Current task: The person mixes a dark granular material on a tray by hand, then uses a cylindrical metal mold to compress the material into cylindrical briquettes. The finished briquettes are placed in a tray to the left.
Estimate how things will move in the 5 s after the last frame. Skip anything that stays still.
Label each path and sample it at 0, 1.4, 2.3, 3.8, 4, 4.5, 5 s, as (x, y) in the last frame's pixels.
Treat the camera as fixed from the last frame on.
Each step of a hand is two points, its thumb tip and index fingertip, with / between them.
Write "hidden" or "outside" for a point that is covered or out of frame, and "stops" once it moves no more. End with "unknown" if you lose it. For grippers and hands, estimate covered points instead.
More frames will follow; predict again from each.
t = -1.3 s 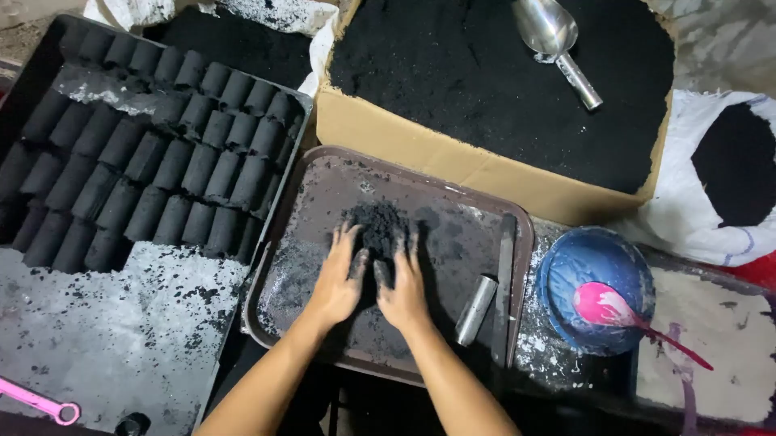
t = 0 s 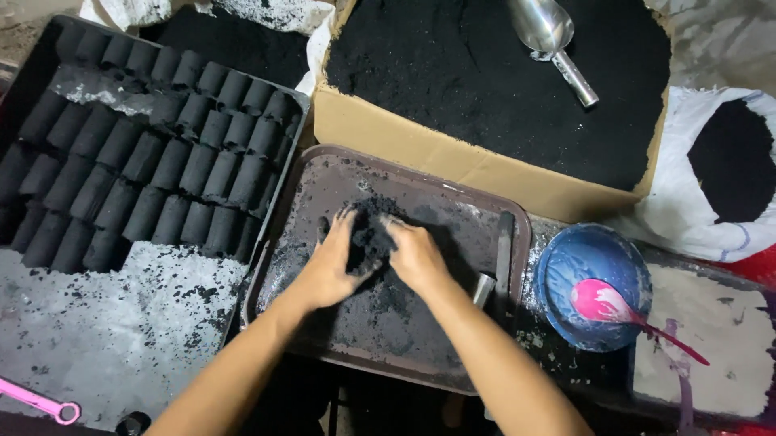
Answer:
left hand: (376, 275)/(364, 208) (354, 242)/(363, 214) (397, 247)/(389, 254) (352, 253)/(375, 220) (353, 251)/(378, 221) (362, 281)/(368, 225) (382, 230)/(350, 196)
right hand: (393, 253)/(381, 233) (382, 235)/(391, 208) (404, 249)/(389, 253) (401, 264)/(391, 227) (402, 254)/(393, 228) (388, 271)/(377, 249) (393, 208)/(402, 183)

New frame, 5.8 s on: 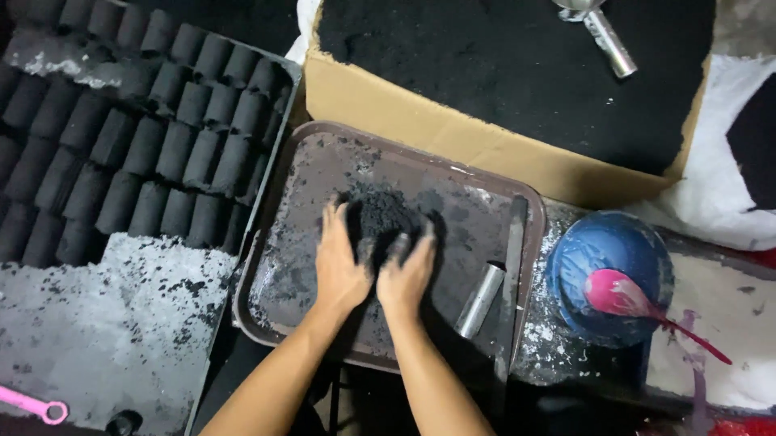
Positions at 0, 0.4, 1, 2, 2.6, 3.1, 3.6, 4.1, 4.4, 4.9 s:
pile of black charcoal mixture: (382, 220) (382, 237) (382, 237) (380, 230) (375, 243) (379, 232) (378, 222) (371, 232) (371, 221) (366, 232)
left hand: (375, 236)/(347, 197) (361, 200)/(337, 172) (354, 195)/(357, 151) (362, 213)/(366, 186) (352, 274)/(371, 218) (347, 270)/(372, 208) (362, 233)/(367, 201) (364, 237)/(369, 213) (360, 259)/(360, 227) (360, 286)/(342, 243)
right hand: (400, 242)/(430, 228) (439, 228)/(467, 199) (465, 221)/(498, 210) (387, 203)/(383, 170) (407, 267)/(383, 222) (396, 245)/(399, 198) (383, 242)/(389, 205) (377, 252)/(382, 210) (384, 231)/(393, 204) (382, 259)/(391, 223)

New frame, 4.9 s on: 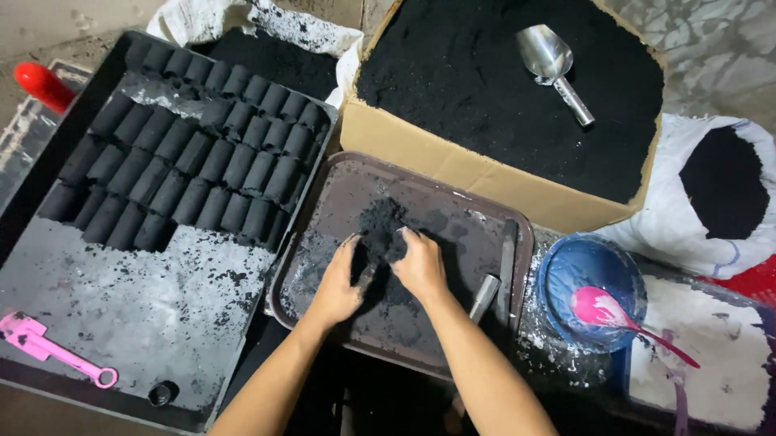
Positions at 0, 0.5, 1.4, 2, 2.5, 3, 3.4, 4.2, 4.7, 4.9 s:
pile of black charcoal mixture: (381, 234) (379, 242) (376, 248) (387, 235) (381, 247) (390, 235) (396, 239) (396, 232) (388, 234) (386, 233)
left hand: (377, 266)/(364, 235) (370, 289)/(369, 240) (384, 291)/(359, 233) (384, 242)/(390, 224) (373, 269)/(382, 231) (383, 249)/(387, 220) (401, 242)/(404, 229) (394, 238)/(397, 226) (371, 242)/(369, 211) (372, 244)/(377, 217)
right hand: (393, 259)/(401, 230) (391, 262)/(393, 237) (377, 246)/(368, 219) (392, 267)/(396, 227) (387, 267)/(392, 233) (392, 246)/(410, 222) (388, 242)/(402, 228) (409, 235)/(402, 239) (414, 251)/(414, 232) (398, 255)/(401, 229)

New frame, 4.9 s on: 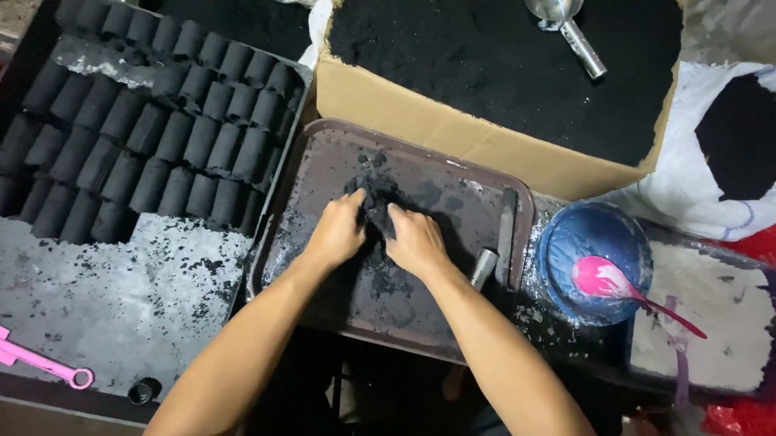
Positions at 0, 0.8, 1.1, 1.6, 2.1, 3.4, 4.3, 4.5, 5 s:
pile of black charcoal mixture: (376, 212) (376, 208) (374, 210) (376, 210) (377, 216) (365, 230) (379, 207) (393, 217) (390, 219)
left hand: (360, 225)/(364, 194) (357, 222)/(362, 214) (359, 227)/(365, 217) (356, 226)/(360, 223) (362, 217)/(375, 206) (347, 275)/(343, 201) (350, 232)/(354, 184) (394, 235)/(393, 188) (406, 236)/(397, 231)
right hand: (389, 236)/(392, 207) (396, 230)/(401, 204) (390, 239)/(397, 201) (393, 227)/(389, 208) (397, 230)/(392, 202) (386, 265)/(369, 210) (383, 209)/(400, 186) (399, 189)/(408, 192) (411, 214)/(403, 216)

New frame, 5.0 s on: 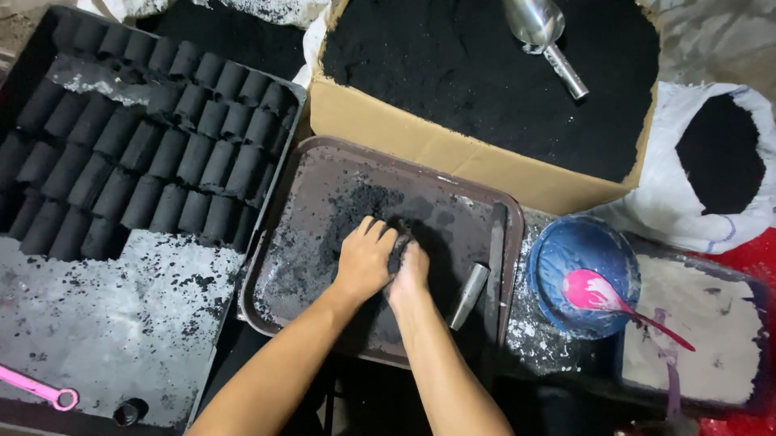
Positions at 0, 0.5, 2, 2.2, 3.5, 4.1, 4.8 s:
pile of black charcoal mixture: (383, 233) (381, 229) (373, 237) (372, 236) (372, 241) (364, 244) (376, 240)
left hand: (399, 249)/(391, 244) (365, 232)/(365, 236) (345, 240)/(353, 233) (347, 247)/(362, 223) (348, 243)/(371, 222) (366, 217)/(358, 192) (386, 242)/(370, 214)
right hand: (405, 227)/(396, 229) (398, 225)/(398, 235) (391, 245)/(394, 225) (389, 248)/(388, 226) (391, 247)/(386, 219) (367, 236)/(364, 207) (368, 261)/(381, 219)

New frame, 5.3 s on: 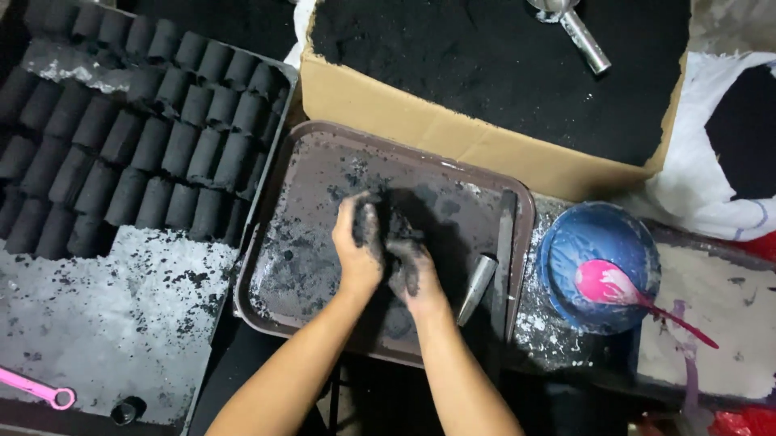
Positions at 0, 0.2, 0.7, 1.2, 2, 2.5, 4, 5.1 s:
pile of black charcoal mixture: (388, 226) (384, 233) (382, 226) (379, 244) (374, 229) (371, 238) (368, 233) (359, 226)
left hand: (363, 205)/(374, 197) (387, 230)/(391, 224) (376, 220)/(376, 222) (357, 230)/(361, 183) (348, 225)/(355, 218) (343, 243)/(354, 199) (350, 259)/(317, 216) (317, 235)/(321, 201)
right hand: (379, 232)/(382, 215) (377, 229)/(377, 220) (399, 220)/(393, 224) (405, 231)/(412, 211) (397, 230)/(401, 206) (394, 254)/(402, 216) (423, 214)/(433, 184) (347, 277)/(389, 227)

